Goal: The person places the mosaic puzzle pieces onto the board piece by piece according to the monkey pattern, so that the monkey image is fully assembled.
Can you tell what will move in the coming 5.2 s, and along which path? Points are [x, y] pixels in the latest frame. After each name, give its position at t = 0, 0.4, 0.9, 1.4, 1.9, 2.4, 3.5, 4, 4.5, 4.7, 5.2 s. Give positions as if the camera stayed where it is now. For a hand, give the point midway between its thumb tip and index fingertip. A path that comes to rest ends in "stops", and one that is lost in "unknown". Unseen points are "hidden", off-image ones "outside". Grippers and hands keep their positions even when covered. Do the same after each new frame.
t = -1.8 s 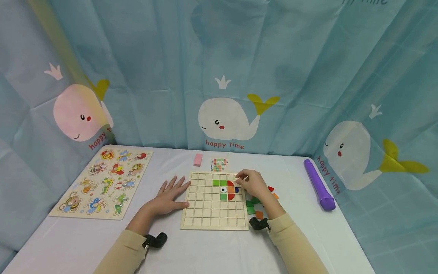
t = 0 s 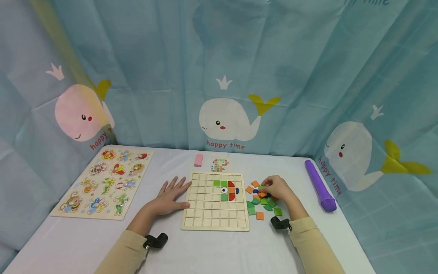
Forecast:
light green square tile: [261, 188] [262, 188] [263, 185] [249, 181] [235, 182] [225, 182] [209, 182] stops
right hand: [257, 190] [257, 189] [258, 184] [247, 180] [232, 181] [222, 181] [205, 181] [215, 181] [220, 183] stops

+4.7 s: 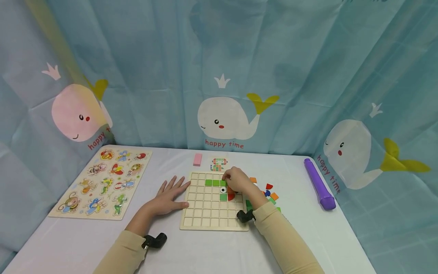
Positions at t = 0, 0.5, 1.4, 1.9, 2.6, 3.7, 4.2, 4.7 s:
light green square tile: [223, 183] [223, 182] [236, 167] [229, 171] [223, 183] stops
right hand: [220, 181] [220, 179] [235, 164] [226, 168] [220, 181] [243, 175] [261, 179] [266, 188]

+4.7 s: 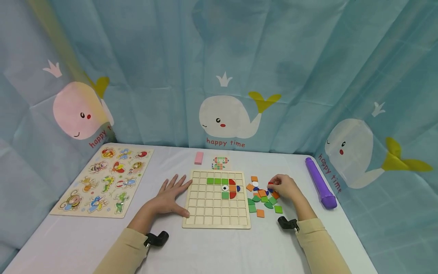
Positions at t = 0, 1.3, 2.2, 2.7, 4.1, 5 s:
red quarter-circle tile: [271, 183] [239, 180] [217, 181] [206, 179] [203, 181] [203, 181]
right hand: [267, 186] [233, 177] [213, 179] [203, 178] [208, 177] [233, 176]

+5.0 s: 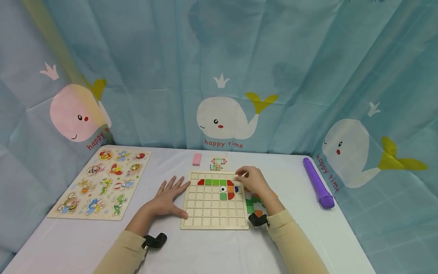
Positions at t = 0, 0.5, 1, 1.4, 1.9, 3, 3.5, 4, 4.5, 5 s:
orange square tile: [252, 180] [252, 180] [252, 180] [252, 180] [236, 180] [203, 187] stops
right hand: [231, 177] [246, 180] [246, 179] [246, 181] [231, 181] [200, 187] [195, 188] [202, 186] [221, 186] [236, 185]

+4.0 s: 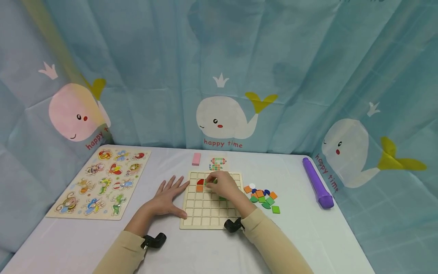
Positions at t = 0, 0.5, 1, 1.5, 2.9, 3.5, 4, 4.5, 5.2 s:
blue semicircle tile: [254, 190] hidden hidden hidden [243, 188] [234, 187] [223, 188] [217, 187] [206, 186]
right hand: [201, 186] [221, 186] [235, 185] [250, 189] [239, 187] [229, 185] [220, 186] [212, 185] [201, 184]

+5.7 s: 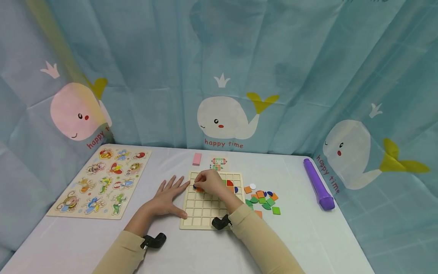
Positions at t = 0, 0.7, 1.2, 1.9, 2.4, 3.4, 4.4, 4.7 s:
round white eye tile: [253, 186] [253, 186] [253, 186] [252, 185] [252, 185] [252, 180] [226, 186] [219, 187]
right hand: [190, 185] [188, 190] [197, 188] [226, 187] [244, 188] [248, 179] [222, 186] [214, 188]

